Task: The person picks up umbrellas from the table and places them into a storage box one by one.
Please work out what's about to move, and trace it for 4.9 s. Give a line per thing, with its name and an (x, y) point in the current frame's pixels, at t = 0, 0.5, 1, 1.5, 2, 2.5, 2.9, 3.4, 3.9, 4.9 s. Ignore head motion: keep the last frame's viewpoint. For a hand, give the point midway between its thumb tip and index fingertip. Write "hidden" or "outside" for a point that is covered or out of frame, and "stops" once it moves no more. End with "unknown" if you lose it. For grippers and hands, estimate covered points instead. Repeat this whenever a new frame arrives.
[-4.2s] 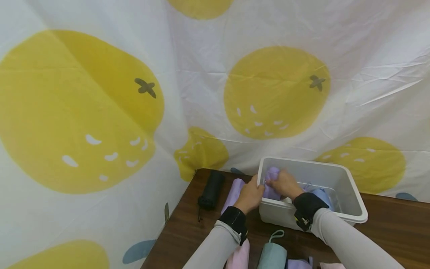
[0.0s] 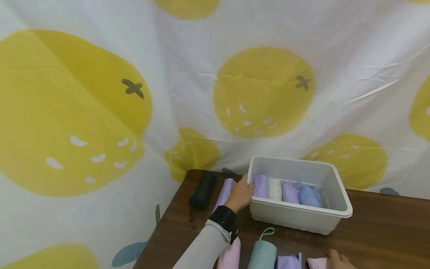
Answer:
pale pink sleeved umbrella: (319, 264) (323, 261) (326, 259) (341, 248) (345, 233) (343, 204) (335, 189) (331, 177) (330, 181) (323, 189)

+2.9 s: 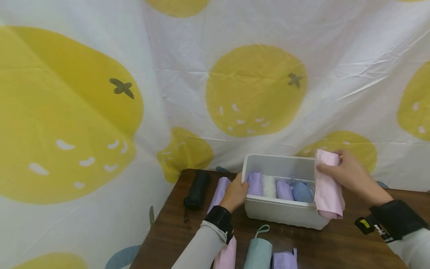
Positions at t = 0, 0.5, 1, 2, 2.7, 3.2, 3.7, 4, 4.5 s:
pale pink sleeved umbrella: (328, 185) (324, 174) (323, 177) (316, 185) (314, 187) stops
right hand: (314, 158) (313, 149) (308, 154) (299, 165) (300, 167) (299, 169) (303, 174) stops

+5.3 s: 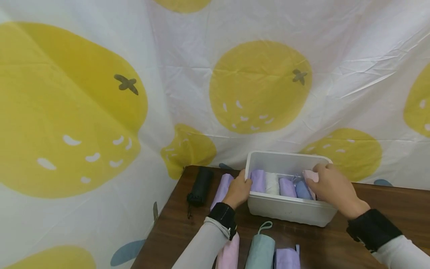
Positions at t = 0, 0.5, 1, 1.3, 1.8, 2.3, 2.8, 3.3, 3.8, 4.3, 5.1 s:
lavender sleeved umbrella: (288, 259) (288, 259) (288, 259) (288, 259) (288, 259) (288, 259) (282, 258) (284, 258) (287, 253) (296, 252) (309, 228)
right hand: (300, 173) (294, 191) (285, 208) (281, 220) (270, 237) (271, 245) (272, 245) (272, 247) (274, 237) (279, 220) (288, 189)

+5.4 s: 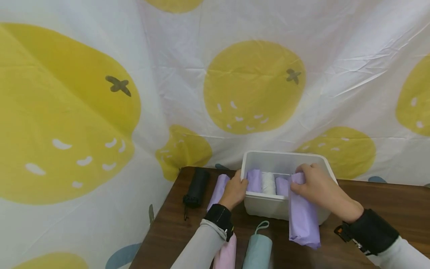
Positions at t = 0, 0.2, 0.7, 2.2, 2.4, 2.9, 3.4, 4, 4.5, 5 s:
lavender sleeved umbrella: (303, 212) (302, 201) (305, 182) (299, 177) (299, 178) stops
right hand: (286, 176) (286, 168) (291, 155) (288, 151) (287, 153) (287, 158) (284, 157) (294, 161) (306, 160) (314, 165)

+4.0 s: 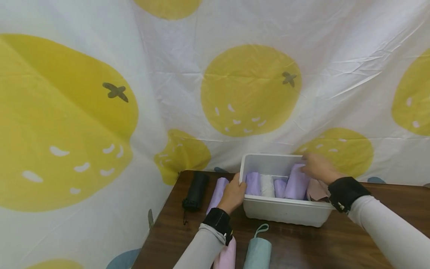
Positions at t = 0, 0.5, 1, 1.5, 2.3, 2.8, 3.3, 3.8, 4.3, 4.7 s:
mint green folded umbrella: (258, 255) (258, 255) (258, 255) (258, 255) (258, 255) (258, 255) (261, 258) (275, 251) (275, 189) (274, 171)
left hand: (238, 173) (238, 174) (238, 174) (238, 173) (243, 207) (255, 241) (255, 243) (271, 232) (268, 159) (263, 146)
right hand: (292, 162) (304, 161) (312, 167) stops

